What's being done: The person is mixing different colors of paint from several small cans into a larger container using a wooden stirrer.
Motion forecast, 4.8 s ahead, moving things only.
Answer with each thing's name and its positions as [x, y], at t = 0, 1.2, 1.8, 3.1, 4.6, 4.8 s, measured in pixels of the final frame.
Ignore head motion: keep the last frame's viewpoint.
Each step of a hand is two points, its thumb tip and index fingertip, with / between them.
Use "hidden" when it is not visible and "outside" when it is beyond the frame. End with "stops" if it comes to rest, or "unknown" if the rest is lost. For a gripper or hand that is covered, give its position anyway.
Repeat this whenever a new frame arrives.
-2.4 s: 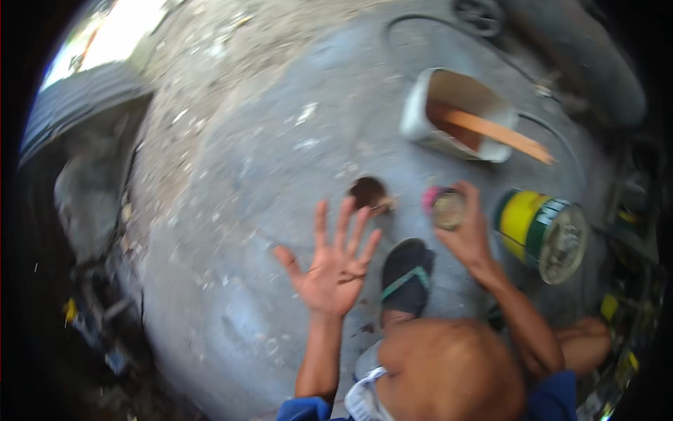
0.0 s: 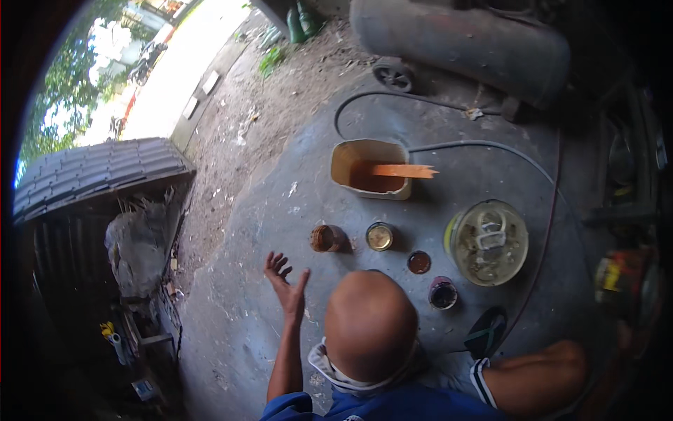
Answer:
long wooden stirrer: [402, 171] [402, 171] [402, 171] [402, 171] [401, 163] [387, 172]
pink can of dark brown paint: [443, 294] hidden [444, 294] [347, 268] [339, 183] [347, 180]
left hand: [301, 276]/[262, 259] [315, 286]/[289, 278] [405, 306]/[409, 276] [315, 289]/[313, 268] [358, 202]/[323, 160] [359, 204]/[330, 159]
right hand: [609, 243]/[640, 210] [352, 232]/[342, 205] [438, 314]/[449, 277] [350, 282]/[349, 243] [431, 151]/[435, 140] [394, 173]/[395, 162]

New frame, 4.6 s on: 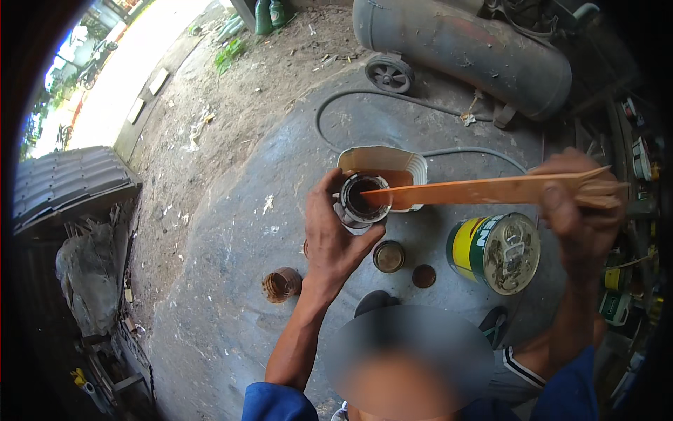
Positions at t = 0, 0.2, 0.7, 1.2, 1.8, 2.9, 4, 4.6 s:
long wooden stirrer: [494, 191] [475, 200] [454, 184] [454, 176] [422, 188] [409, 171] [410, 173] [415, 182]
pink can of dark brown paint: [364, 200] [377, 195] [368, 189] [355, 183] [338, 295] [321, 299] stops
left hand: [382, 221]/[339, 169] [381, 223]/[353, 169] [376, 212]/[342, 165] [376, 202]/[326, 162] [356, 307]/[313, 282] [317, 266]/[306, 232] [398, 272]/[384, 238] [282, 268]/[327, 230]
right hand: [547, 188]/[542, 173] [502, 206]/[495, 191] [513, 171]/[511, 181] [527, 176]/[524, 181] [425, 185]/[424, 181] [406, 171]/[407, 174] stops

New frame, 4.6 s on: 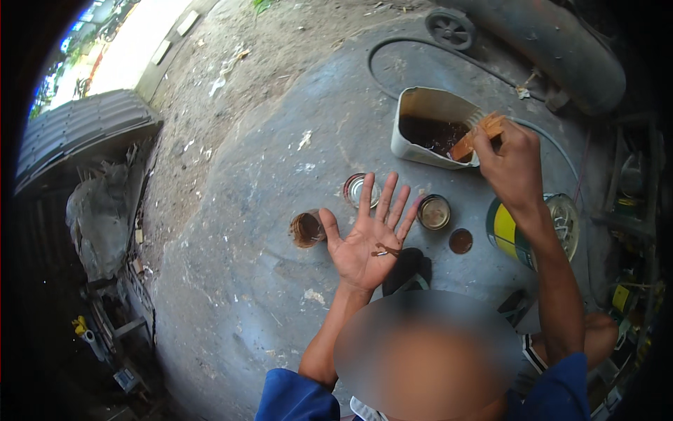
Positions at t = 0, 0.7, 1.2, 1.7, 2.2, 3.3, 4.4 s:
long wooden stirrer: [475, 137] [458, 115] [450, 118] [453, 123] [462, 133] [464, 171] [461, 179]
white plastic mixing container: [435, 128] [435, 128] [435, 128] [435, 128] [435, 128] [434, 161] [436, 154]
left hand: [318, 207]/[373, 171] [318, 220]/[384, 182] [321, 209]/[384, 174] [297, 222]/[349, 182] [402, 140]/[385, 126] [393, 175]/[388, 168] [405, 183]/[398, 176]
right hand: [475, 125]/[476, 127] [466, 112]/[466, 117] [460, 112]/[464, 117] [463, 112]/[464, 125] [466, 122]/[469, 128] [471, 173]/[472, 164] [467, 182]/[469, 166]

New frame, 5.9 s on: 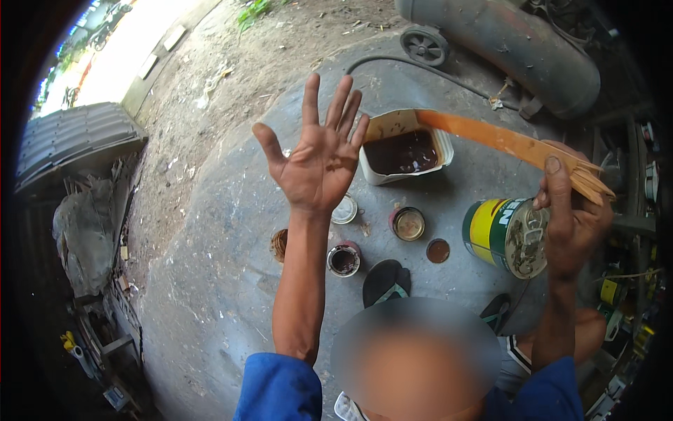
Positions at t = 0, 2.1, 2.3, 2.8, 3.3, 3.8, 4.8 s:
long wooden stirrer: [510, 141] [446, 147] [442, 147] [457, 154] [467, 155] [488, 158] [503, 201]
pink can of black paint: [407, 223] [407, 223] [407, 223] [407, 223] [407, 223] [407, 224] [395, 211]
gold can lid with yellow underside: [409, 224] [409, 224] [409, 224] [411, 224] [445, 286] [439, 275] [439, 275]
left hand: [248, 127]/[317, 77] [345, 193]/[363, 164] [415, 244]/[403, 206] [410, 241]/[400, 209] [443, 289]/[433, 291] [409, 245]/[388, 208] [406, 234]/[375, 193]
right hand: [550, 160]/[545, 152] [451, 143]/[451, 142] [453, 145]/[452, 145] [473, 149]/[470, 149] [484, 155]/[481, 154] [513, 159]/[508, 165] [560, 193]/[550, 191]

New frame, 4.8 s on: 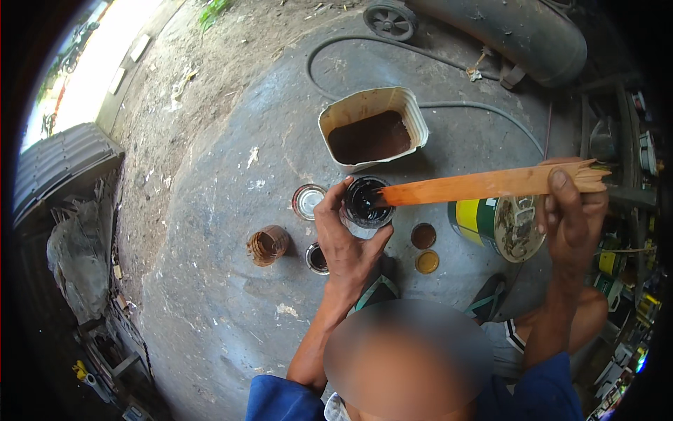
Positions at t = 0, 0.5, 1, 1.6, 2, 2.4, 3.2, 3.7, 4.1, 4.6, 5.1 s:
long wooden stirrer: [489, 184] [480, 176] [431, 120] [403, 125] [383, 129] [386, 117] [397, 122] [372, 136] [361, 135] [388, 115] [376, 135]
pink can of black paint: [368, 203] [365, 197] [376, 213] [400, 223] stops
left hand: [385, 224]/[345, 185] [383, 218]/[342, 182] [392, 233]/[352, 197] [405, 243]/[385, 205] [405, 241]/[389, 202] [372, 235]/[352, 202] [334, 214]/[300, 189] [256, 218]/[301, 172] [246, 230]/[303, 172] unknown
right hand: [554, 173]/[542, 170] [560, 161]/[548, 159] [447, 112]/[444, 113] [411, 114]/[413, 115] [402, 114]/[405, 114] [400, 112]/[404, 113] [403, 111]/[410, 118] [392, 118]/[400, 124] [391, 117]/[397, 124] [399, 105]/[408, 111] [402, 114]/[404, 119]

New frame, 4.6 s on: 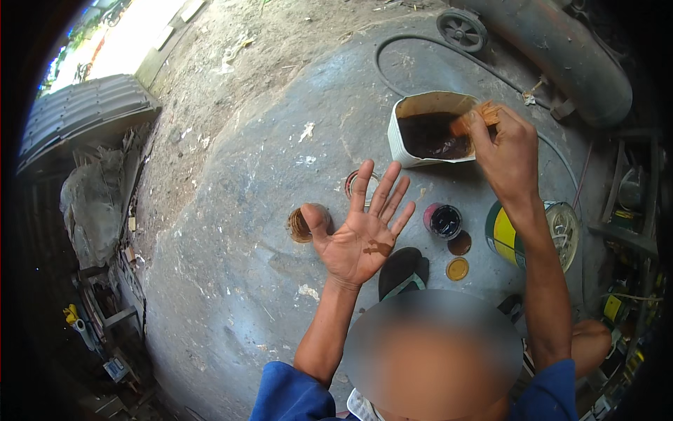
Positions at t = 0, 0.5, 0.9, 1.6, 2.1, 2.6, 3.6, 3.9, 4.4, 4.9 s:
long wooden stirrer: [473, 120] [458, 135] [455, 123] [471, 118] [477, 142] stops
brown paint-stained cup: [305, 223] [305, 223] [300, 228] [322, 232] [360, 225] [380, 232] [377, 225] stops
small mixing stick: [297, 226] [297, 226] [313, 227] [338, 236] [381, 231] [391, 233] [389, 201] [392, 225] [380, 223] [385, 215]
right hand: [471, 113]/[476, 120] [471, 122]/[471, 127] [476, 118]/[476, 123] [474, 117]/[479, 123] [491, 173]/[501, 189] [410, 239]/[409, 230] [401, 221]/[406, 219] [401, 225]/[404, 223] [398, 230]/[403, 229] [399, 234]/[401, 230]

